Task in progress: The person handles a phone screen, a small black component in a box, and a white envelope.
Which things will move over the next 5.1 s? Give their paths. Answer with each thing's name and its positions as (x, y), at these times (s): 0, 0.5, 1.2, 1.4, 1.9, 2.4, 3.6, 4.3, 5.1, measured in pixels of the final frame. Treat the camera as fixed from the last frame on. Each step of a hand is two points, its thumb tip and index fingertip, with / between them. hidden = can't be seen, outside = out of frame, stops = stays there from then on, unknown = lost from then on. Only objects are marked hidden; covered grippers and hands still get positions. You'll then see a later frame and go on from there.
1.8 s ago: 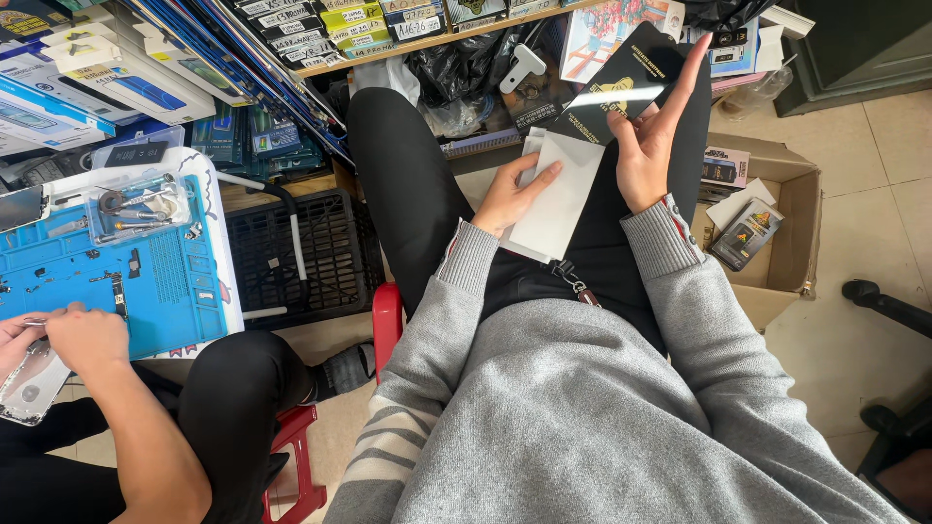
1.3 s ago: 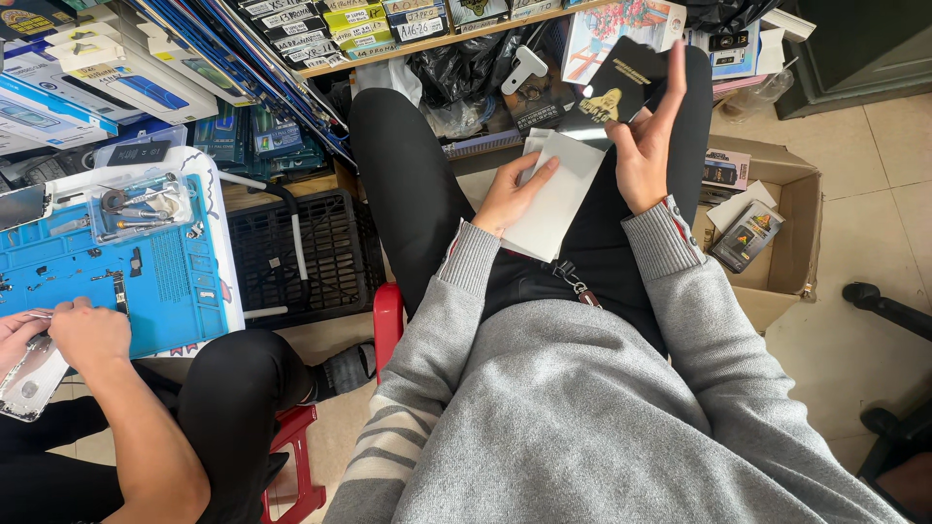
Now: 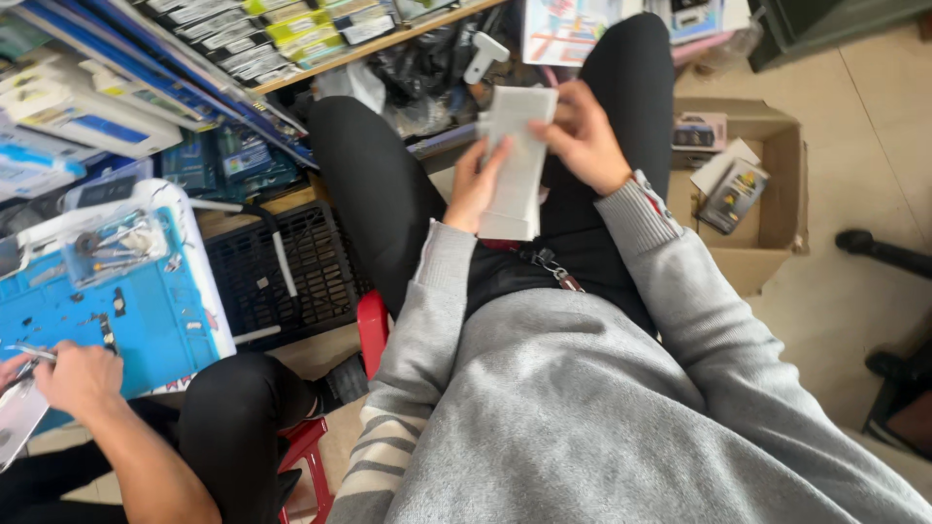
stack of white envelopes: (507, 172) (495, 164) (494, 166) (493, 166) (492, 166) (492, 169) (499, 183) (508, 193) (502, 186)
white translucent envelope: (518, 153) (714, 72) (682, 204) stops
white translucent envelope: hidden hidden hidden hidden hidden (503, 172) (515, 163) (531, 156) (500, 143)
left hand: (507, 141)/(513, 140) (480, 134)/(491, 130) (486, 134)/(492, 126) (479, 138)/(486, 124) (498, 142)/(485, 121) (503, 145)/(479, 114) (518, 154)/(521, 146) (525, 162)/(530, 149) (500, 148)/(504, 134)
right hand: (534, 125)/(552, 104) (720, 83)/(736, 71) (693, 232)/(692, 238) (680, 198)/(680, 202) (521, 90)/(520, 79) (520, 116)/(521, 118) (525, 106)/(522, 112) (570, 58)/(586, 89) (579, 49)/(605, 69)

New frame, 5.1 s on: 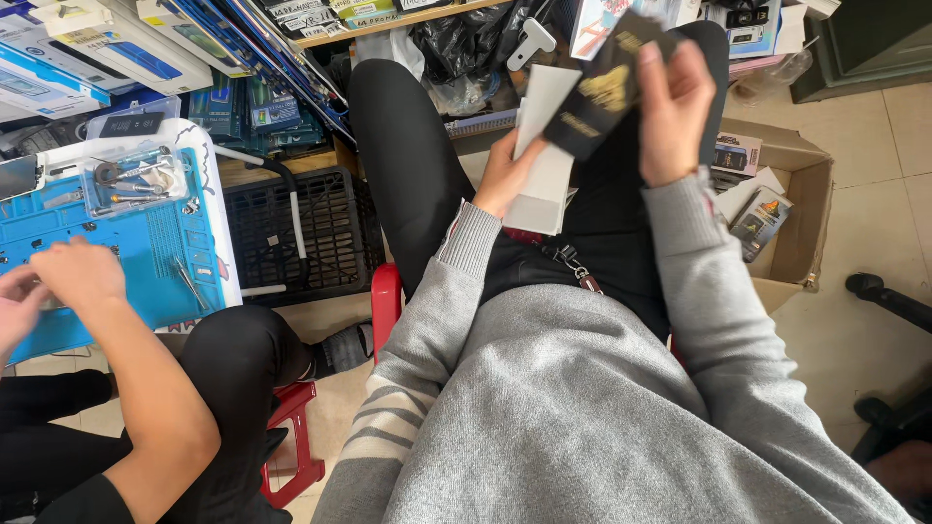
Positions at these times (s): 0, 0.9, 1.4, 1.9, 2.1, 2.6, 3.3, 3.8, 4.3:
stack of white envelopes: (539, 178) (541, 189) (527, 174) (537, 193) (540, 204) (535, 197) (532, 192) (537, 210) (539, 209)
black screen protector with gold print: (607, 87) (578, 102) (515, 71) (565, 89) (585, 103) (560, 86) (528, 69) (582, 100) (578, 97)
white translucent envelope: (545, 134) (543, 138) (489, 106) (534, 135) (551, 146) (529, 133) (515, 126) (552, 146) (548, 145)
left hand: (545, 139)/(550, 125) (534, 125)/(552, 123) (485, 106)/(502, 111) (529, 122)/(545, 114) (543, 131)/(561, 145) (519, 118)/(533, 106) (506, 113)/(528, 130) (544, 134)/(562, 123) (540, 131)/(559, 137)
right hand: (647, 50)/(669, 73) (591, 89)/(595, 43) (537, 143)/(513, 121) (577, 97)/(577, 55) (609, 78)/(615, 31) (536, 139)/(528, 96) (542, 136)/(533, 108) (591, 89)/(600, 39) (547, 121)/(547, 79)

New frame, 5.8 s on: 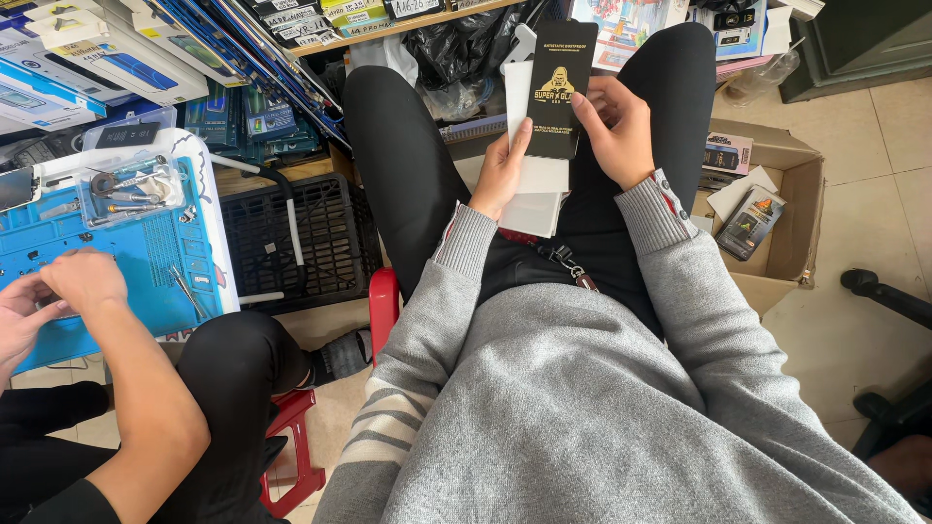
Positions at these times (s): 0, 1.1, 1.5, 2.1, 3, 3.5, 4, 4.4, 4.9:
stack of white envelopes: (532, 201) (530, 168) (530, 173) (529, 168) stops
black screen protector with gold print: (559, 90) (657, 33) (612, 48) (624, 40) (597, 56) (590, 60) (593, 61) (583, 64) (575, 74)
white translucent envelope: (533, 138) (547, 156) (550, 160) (548, 169) (536, 188) stops
left hand: (528, 125)/(541, 138) (537, 133)/(544, 127) stops
right hand: (574, 96)/(574, 93) (669, 58)/(670, 74) (619, 69)/(633, 82) (627, 66)/(641, 81) (605, 75)/(620, 85) (597, 82)/(612, 91) (601, 80)/(613, 92) (594, 84)/(611, 102) (591, 86)/(596, 95)

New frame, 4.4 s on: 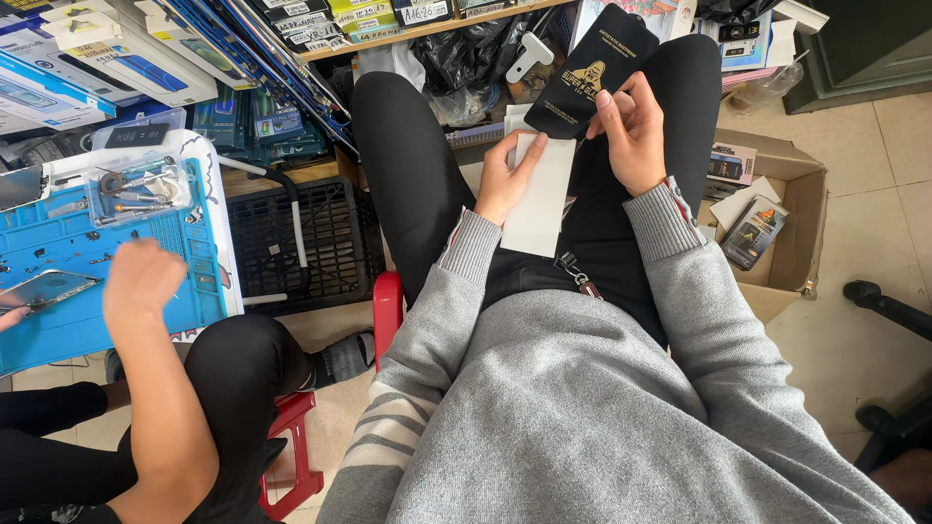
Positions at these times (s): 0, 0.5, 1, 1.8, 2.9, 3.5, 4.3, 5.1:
black screen protector with gold print: (590, 74) (581, 84) (567, 99) (571, 117) (559, 138) hidden hidden hidden
white translucent envelope: (540, 195) (539, 196) (540, 197) (542, 203) (542, 201) (538, 197) (563, 155) (875, 145)
left hand: (542, 138)/(546, 140) (546, 140)/(551, 142) (547, 141)/(553, 140) (555, 147)/(558, 156) (550, 143)/(557, 149) (548, 137)/(551, 143) (539, 132)/(547, 134) (525, 128)/(542, 144)
right hand: (600, 94)/(617, 112) (597, 96)/(602, 105) (584, 107)/(601, 124) (594, 99)/(594, 68) (596, 98)/(591, 107) (565, 119)/(560, 139) (562, 136)/(560, 119) (856, 170)/(845, 167)

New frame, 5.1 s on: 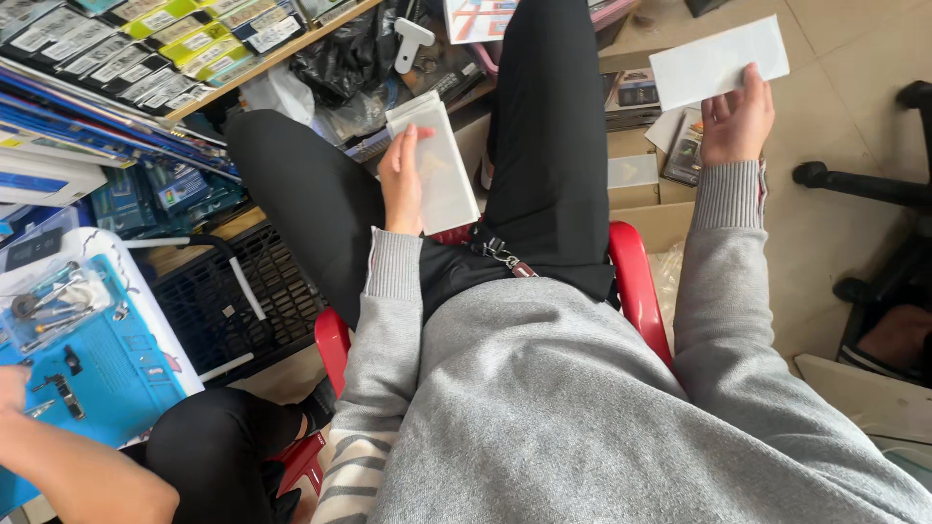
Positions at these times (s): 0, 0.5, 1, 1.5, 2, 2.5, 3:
white translucent envelope: (718, 63) (649, 153) (622, 180) stops
left hand: (408, 128)/(433, 138) (407, 124)/(434, 131) (426, 131)/(437, 124) (444, 138)/(435, 120) (444, 140)/(418, 111) (439, 138)/(412, 108) (445, 140)/(447, 123)
right hand: (751, 67)/(742, 66) (664, 207)/(660, 206) (652, 86)/(650, 91) (445, 108)/(452, 107) (449, 116)/(454, 116) (457, 98)/(462, 102) (463, 86)/(469, 106)

